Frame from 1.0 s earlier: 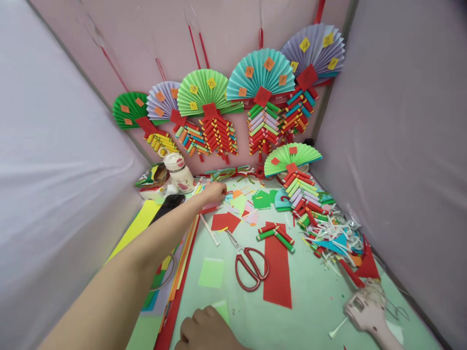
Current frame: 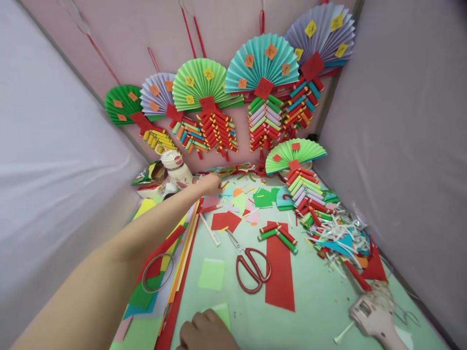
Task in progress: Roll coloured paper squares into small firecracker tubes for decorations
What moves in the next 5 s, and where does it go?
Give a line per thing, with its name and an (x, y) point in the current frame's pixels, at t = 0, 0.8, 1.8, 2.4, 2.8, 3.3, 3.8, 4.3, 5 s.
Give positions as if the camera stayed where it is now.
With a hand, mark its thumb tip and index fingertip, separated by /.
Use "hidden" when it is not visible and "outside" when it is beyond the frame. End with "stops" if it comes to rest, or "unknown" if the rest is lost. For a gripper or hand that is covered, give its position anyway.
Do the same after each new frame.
light green paper square: (222, 314) (222, 314) (223, 333) (227, 295) (223, 290) (222, 298) (223, 300) (224, 303) (226, 305)
left hand: (222, 188)/(221, 188) (220, 206)/(224, 201) outside/(208, 328) (219, 286)/(218, 289) (209, 278)/(217, 280) (212, 286)/(217, 289) (214, 299)/(225, 298) (215, 301)/(226, 303) (211, 295)/(215, 300)

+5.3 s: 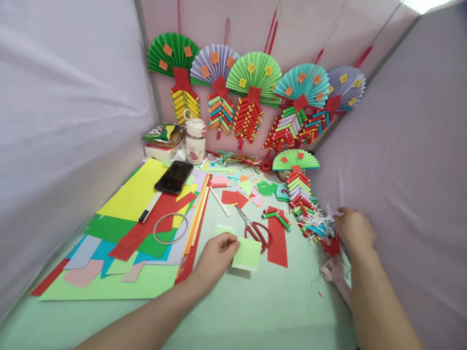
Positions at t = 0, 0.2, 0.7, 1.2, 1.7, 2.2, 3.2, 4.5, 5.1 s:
thin blue paper strip: hidden hidden hidden hidden (252, 184) (248, 235) (242, 242) (243, 241) (244, 237)
right hand: (336, 214)/(338, 214) (316, 203)/(316, 205) (240, 178)/(239, 180) (235, 176)/(234, 177) (253, 178)/(252, 177) (251, 235)/(250, 237) (245, 242)/(245, 244) (247, 241)/(249, 246) (253, 238)/(253, 240)

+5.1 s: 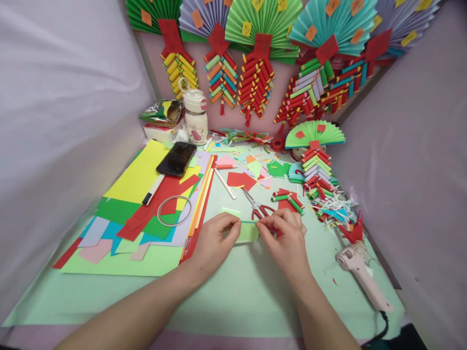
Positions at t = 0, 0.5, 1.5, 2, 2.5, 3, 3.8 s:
thin blue paper strip: (248, 222) (250, 221) (259, 221) (253, 224) (242, 218) (243, 222) (241, 229)
left hand: (239, 224)/(241, 231) (239, 223)/(241, 231) (242, 218)/(244, 223) (244, 224)/(239, 209) (245, 227)/(245, 225) (241, 228)/(243, 230) (243, 230)/(243, 236)
right hand: (259, 223)/(259, 225) (265, 222)/(264, 228) (263, 219)/(272, 221) (256, 223)/(263, 223) (264, 219)/(260, 210) (261, 223)/(260, 226) (258, 223)/(258, 227)

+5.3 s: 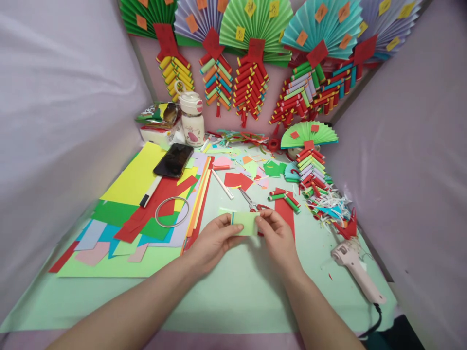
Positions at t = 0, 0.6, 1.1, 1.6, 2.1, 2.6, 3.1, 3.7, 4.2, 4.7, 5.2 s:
light green paper square: (245, 224) (248, 233) (243, 232) (241, 236) (242, 236) (243, 237) (246, 236) (232, 209) stops
thin blue paper strip: (233, 219) (240, 240) (241, 244) (239, 246) (241, 246) (242, 246) (244, 246) (236, 221) stops
left hand: (244, 226)/(245, 219) (243, 221)/(245, 227) (242, 221)/(241, 222) (241, 226)/(241, 225) (241, 229)/(245, 228) (241, 232)/(247, 233) (240, 228)/(241, 228) (224, 208)/(219, 210) stops
right hand: (257, 217)/(256, 219) (256, 216)/(255, 218) (253, 221)/(253, 221) (249, 227)/(246, 225) (249, 227)/(247, 226) (251, 228)/(249, 229) (262, 223)/(259, 227) unknown

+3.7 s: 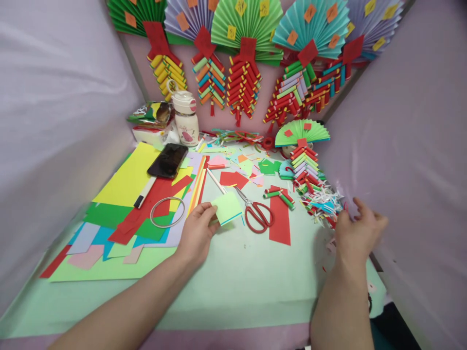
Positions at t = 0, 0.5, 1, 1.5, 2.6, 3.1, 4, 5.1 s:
light green paper square: (227, 207) (223, 205) (225, 207) (224, 207) (236, 219) (237, 221) (235, 215) (235, 224)
thin blue paper strip: (243, 220) (242, 217) (242, 215) (241, 212) hidden hidden (233, 214) (234, 216)
left hand: (219, 206)/(214, 208) (215, 204)/(212, 206) (216, 206)/(214, 208) (216, 205)/(213, 207) (234, 225)/(237, 226) (236, 227)/(240, 225) (227, 218)/(230, 216) (232, 221)/(238, 224)

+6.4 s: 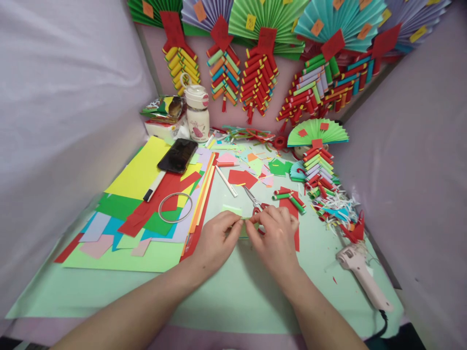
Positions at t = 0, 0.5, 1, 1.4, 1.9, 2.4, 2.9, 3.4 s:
light green paper square: (244, 228) (245, 227) (246, 228) (248, 229) (242, 226) (240, 228) (235, 223) (229, 213)
thin blue paper strip: (244, 238) (244, 237) (244, 240) (246, 241) (240, 239) (237, 243) (233, 237) (231, 224)
thin blue paper strip: (244, 219) (245, 216) (246, 214) (245, 215) (238, 212) (236, 214) (229, 210) (222, 203)
left hand: (241, 221)/(242, 231) (238, 218)/(237, 230) (239, 215)/(237, 228) (243, 218)/(244, 225) (238, 214)/(236, 222) (236, 216)/(237, 222) (229, 210)/(227, 220) (226, 207)/(228, 203)
right hand: (250, 220)/(252, 224) (254, 216)/(255, 220) (260, 213)/(262, 212) (250, 217)/(254, 208) (251, 198)/(251, 195) (235, 196)/(231, 192) (221, 173)/(222, 177) (253, 190)/(251, 193)

